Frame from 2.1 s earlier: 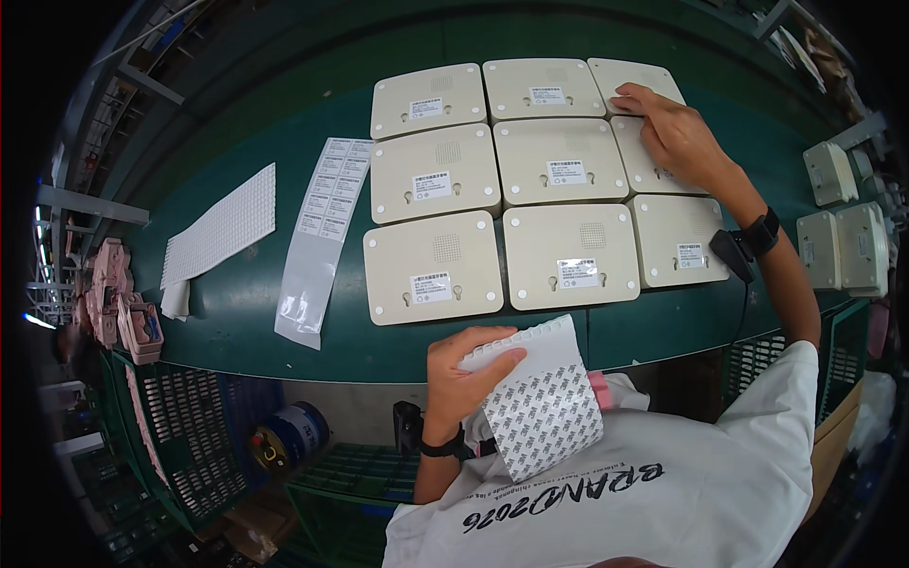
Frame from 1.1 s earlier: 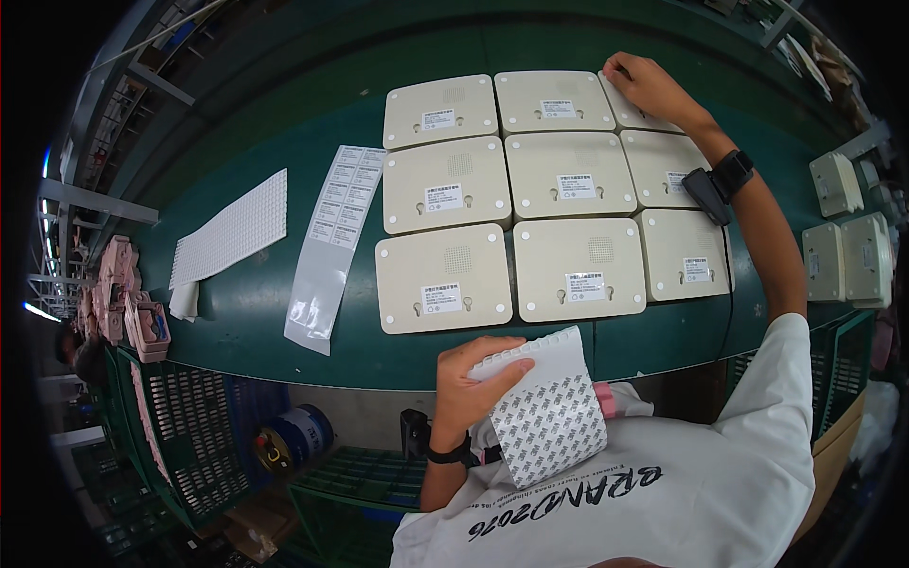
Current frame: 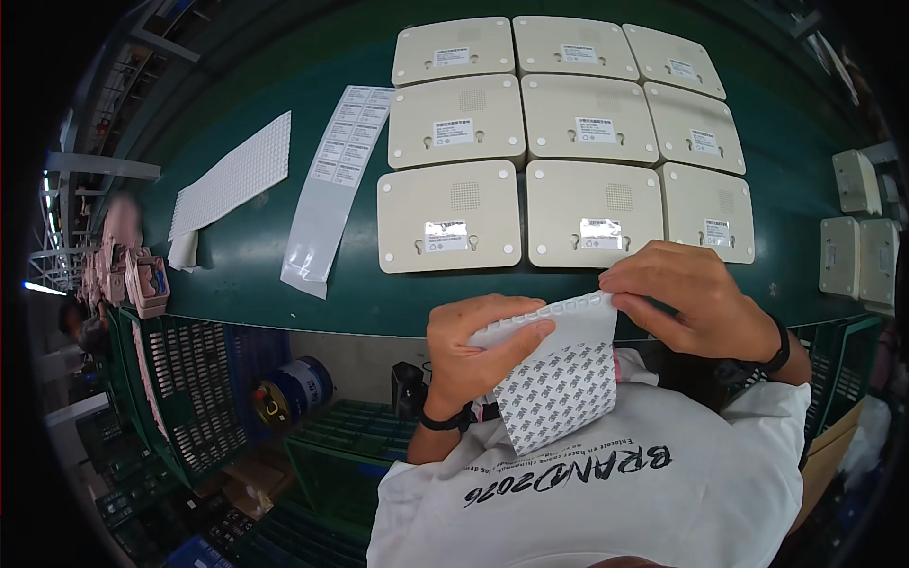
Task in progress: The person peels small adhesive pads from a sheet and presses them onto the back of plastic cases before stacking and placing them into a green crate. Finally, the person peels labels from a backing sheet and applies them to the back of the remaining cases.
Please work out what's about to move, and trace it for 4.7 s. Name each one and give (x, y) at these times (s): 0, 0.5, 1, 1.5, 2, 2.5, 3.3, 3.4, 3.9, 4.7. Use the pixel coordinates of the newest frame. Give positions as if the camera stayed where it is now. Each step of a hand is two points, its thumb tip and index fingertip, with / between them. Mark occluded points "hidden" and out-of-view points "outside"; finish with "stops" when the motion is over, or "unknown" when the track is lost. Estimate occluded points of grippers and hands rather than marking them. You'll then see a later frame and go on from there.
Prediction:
adhesive pad sheet with printed backing: (554, 373) (563, 367) (563, 365) (563, 364) (564, 368) (578, 377) (570, 368) (564, 359) (564, 360) (395, 335)
left hand: (544, 329)/(537, 304) (543, 317)/(534, 297) (537, 313)/(529, 293) (538, 314)/(530, 292) (542, 313)/(533, 290) (579, 329)/(570, 306) (549, 314)/(537, 298) (535, 305)/(522, 288) (526, 307)/(511, 287) (274, 320)/(275, 280)
right hand: (628, 306)/(614, 290) (702, 200)/(702, 195) (720, 86)/(715, 91) (720, 91)/(718, 89) (740, 107)/(728, 85) (617, 333)/(609, 303) (616, 295)/(617, 293) (681, 189)/(680, 185) (698, 49)/(693, 54) (697, 45)/(694, 47)

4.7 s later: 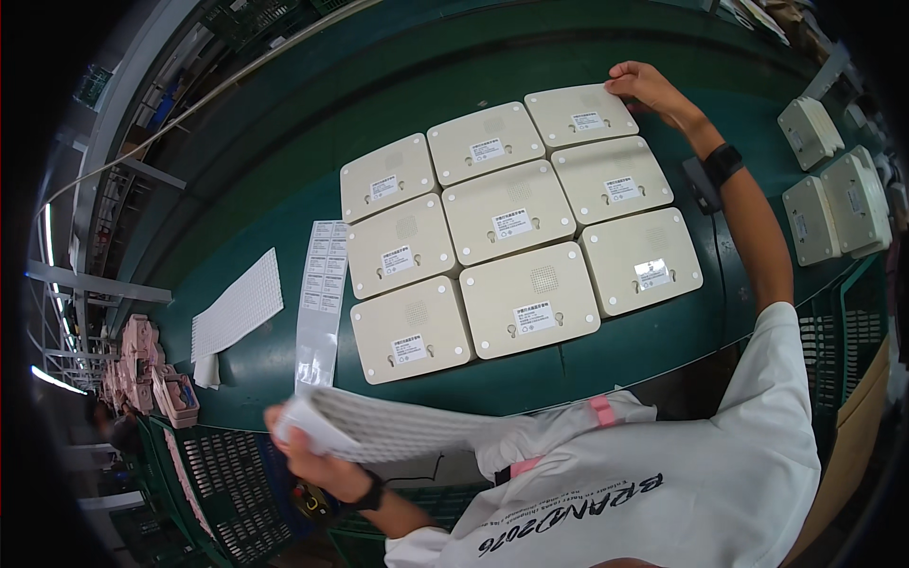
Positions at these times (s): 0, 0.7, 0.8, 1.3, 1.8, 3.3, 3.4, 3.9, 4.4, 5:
adhesive pad sheet with printed backing: (391, 429) (299, 364) stops
cream plastic case: (642, 261) (637, 264) (636, 267) (637, 296) (645, 348) (767, 185) (769, 184) (768, 192) stops
cream plastic case: (530, 300) (530, 300) (530, 300) (524, 312) (543, 316) (719, 199) (722, 192) (739, 190) stops
cream plastic case: (612, 179) (612, 179) (612, 179) (612, 179) (612, 179) (622, 180) (623, 180) (611, 180) (627, 198) (683, 194)
cream plastic case: (412, 329) (407, 330) (408, 329) (423, 361) stops
left hand: (294, 429)/(289, 397) (375, 347)/(334, 319) (405, 351)/(365, 320) (492, 362)/(470, 302) (511, 359)/(540, 277) (626, 230)/(620, 155) (624, 242)/(622, 166) (586, 224)/(560, 155) (595, 243)/(590, 165) (515, 256)/(498, 180)
right hand: (606, 80)/(605, 83) (667, 254)/(674, 213) (664, 268)/(672, 225) (672, 265)/(666, 235) (667, 325)/(662, 292) (729, 235)/(753, 194) (731, 227)/(753, 189) (638, 213)/(639, 183) (659, 217)/(669, 182) (693, 228)/(718, 197)

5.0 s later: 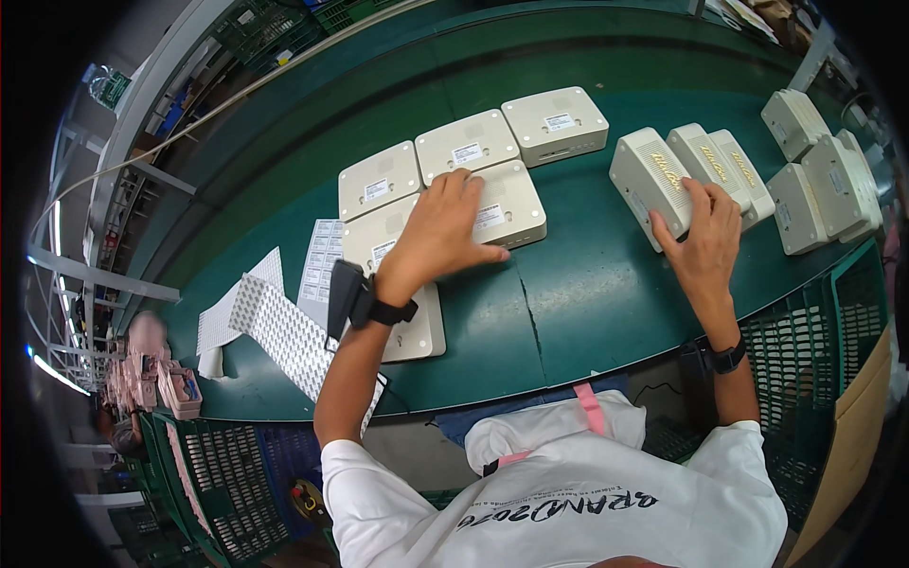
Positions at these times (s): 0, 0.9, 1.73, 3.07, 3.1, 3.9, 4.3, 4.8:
cream plastic case: (744, 176) (744, 176) (744, 176) (744, 176) (744, 176) (734, 172) (767, 162) (788, 161)
cream plastic case: (709, 168) (709, 168) (709, 168) (709, 168) (709, 168) (709, 168) (744, 167) (765, 162)
cream plastic case: (653, 185) (671, 182) (671, 182) (671, 182) (671, 182) (671, 182) (717, 172) (738, 162)
cream plastic case: (497, 207) (602, 199) (630, 187) (630, 187) (630, 187) (630, 187) (687, 175) (708, 155)
cream plastic case: (412, 327) (412, 327) (495, 343) (582, 193) (582, 193) (582, 193) (649, 177) (675, 151)
cream plastic case: (376, 239) (376, 239) (376, 239) (443, 275) (449, 276) (560, 225) (626, 207) (647, 167)
left hand: (496, 250)/(478, 180) (477, 264)/(485, 203) (506, 386)/(455, 326) (454, 315)/(453, 225) (460, 312)/(463, 227) (569, 306)/(519, 205) (642, 288)/(594, 191) (666, 234)/(616, 147)
right hand: (667, 218)/(688, 184) (623, 239)/(635, 198) (529, 358)/(521, 312) (587, 287)/(580, 276) (596, 284)/(589, 274) (744, 194)/(756, 178) (768, 187)/(775, 172) (750, 197)/(776, 172)

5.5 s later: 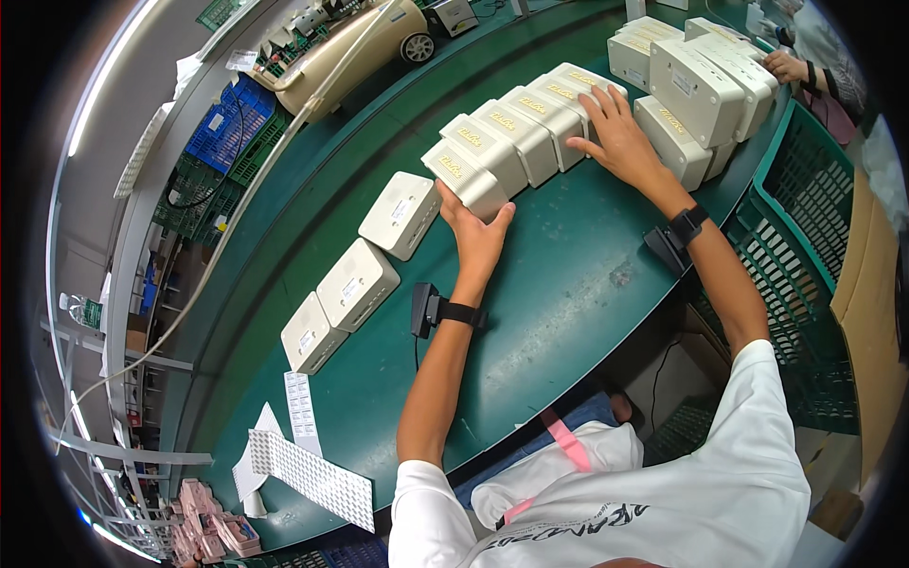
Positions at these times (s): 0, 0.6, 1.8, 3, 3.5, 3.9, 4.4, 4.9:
cream plastic case: (589, 88) (614, 53) stops
cream plastic case: (567, 106) (602, 67) stops
cream plastic case: (544, 124) (585, 81) stops
cream plastic case: (516, 139) (563, 93) stops
cream plastic case: (486, 152) (541, 104) stops
cream plastic case: (463, 177) (523, 131) stops
cream plastic case: (399, 214) (399, 214) (436, 217) (424, 241) (414, 253) (401, 243) (404, 229) (420, 238)
cream plastic case: (357, 284) (357, 284) (407, 300) (426, 329) (427, 299) (413, 291) (417, 272) (402, 281)
cream plastic case: (313, 334) (313, 334) (313, 334) (313, 334) (313, 334) (315, 332) (369, 335) (378, 312)
left hand: (510, 209)/(434, 178) (552, 181)/(513, 144) (416, 337)/(384, 283) (431, 358)/(416, 343) (435, 325)/(415, 302) (329, 325)/(289, 305) (380, 368)/(347, 326) (427, 347)/(364, 306)
right hand: (576, 138)/(587, 96) (575, 230)/(568, 213) (449, 196)/(465, 178) (451, 226)/(452, 190) (449, 254)/(438, 222) (452, 304)/(422, 250) (447, 283)/(426, 229) (440, 279)/(432, 231)

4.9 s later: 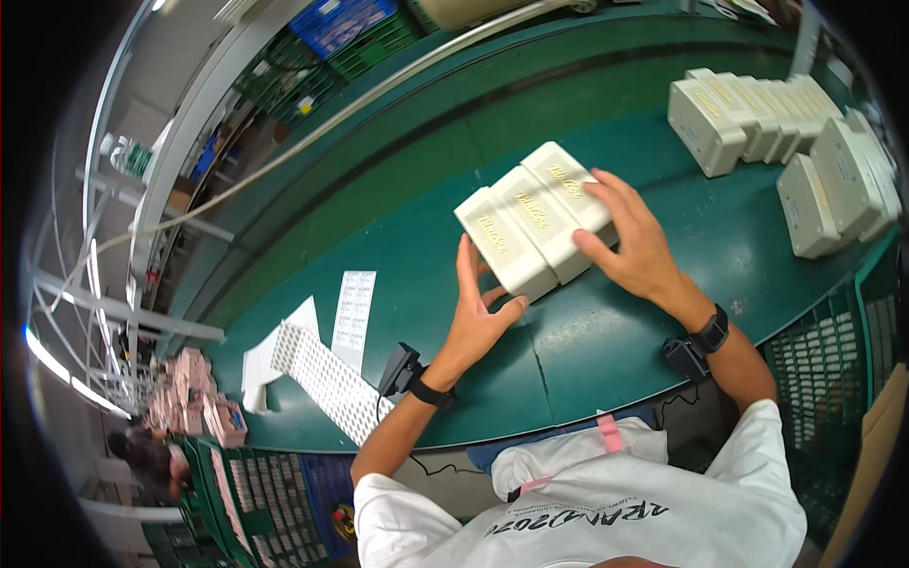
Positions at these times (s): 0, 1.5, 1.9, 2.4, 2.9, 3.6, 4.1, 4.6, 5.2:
cream plastic case: (568, 185) hidden hidden hidden hidden hidden hidden hidden (815, 217)
cream plastic case: (540, 222) hidden hidden hidden hidden hidden hidden hidden (788, 214)
cream plastic case: (504, 244) (753, 208) stops
white plastic case: hidden (702, 505) (702, 505) (701, 502) (736, 513) (507, 205) (488, 192) (511, 212) (486, 230)
white plastic case: hidden (731, 484) (731, 484) (731, 484) (731, 484) (731, 484) (724, 478) (721, 494) (616, 239)
left hand: (535, 298)/(477, 230) (693, 386)/(716, 381) (695, 380)/(711, 375) (699, 489)/(712, 479) (689, 486)/(763, 451) (467, 232)/(486, 204) (449, 226)/(472, 189) (504, 248)/(481, 191) (476, 275)/(454, 216)
right hand: (582, 235)/(590, 184) outside (656, 555)/(652, 547) (694, 495)/(684, 500) (693, 495)/(743, 485) (718, 484)/(721, 482) (730, 483)/(720, 481) (714, 509)/(722, 508) (619, 285)/(616, 240)

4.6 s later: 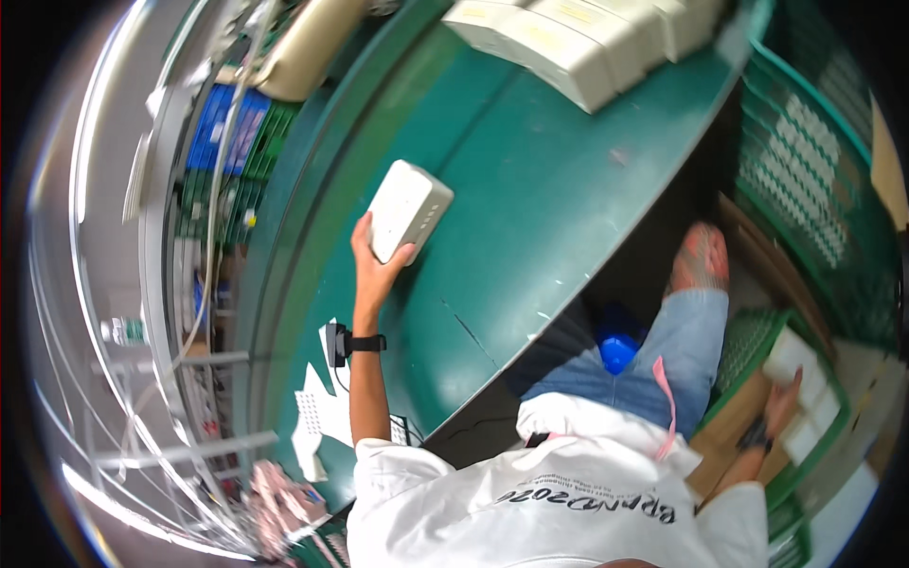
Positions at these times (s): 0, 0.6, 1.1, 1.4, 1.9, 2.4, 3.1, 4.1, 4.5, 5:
white plastic case: (408, 212) (397, 239) (375, 235) (363, 248) (354, 261) stops
white plastic case: (788, 358) (461, 181) (419, 174) (399, 196) stops
white plastic case: (802, 432) (802, 432) (802, 432) (802, 432) (791, 432) (779, 361) (444, 146) stops
white plastic case: (810, 375) (810, 375) (810, 375) (810, 375) (810, 375) hidden hidden (786, 357) stops
left hand: (408, 245)/(368, 213) (402, 279)/(362, 244) (391, 249)/(358, 217) (405, 203)/(387, 180) (443, 233)/(429, 216) (474, 236)/(457, 210) (409, 229)/(374, 202) (530, 196)/(522, 170) (522, 194)/(513, 170) (516, 192)/(509, 170)
right hand: (790, 377)/(799, 371) (491, 216)/(444, 183) (454, 244)/(425, 226) (789, 358)/(792, 354) (794, 430)/(785, 433) (775, 393)/(780, 371) (494, 145)/(461, 134) (802, 392)/(789, 387) (805, 380)/(789, 395) (816, 402)/(803, 390)

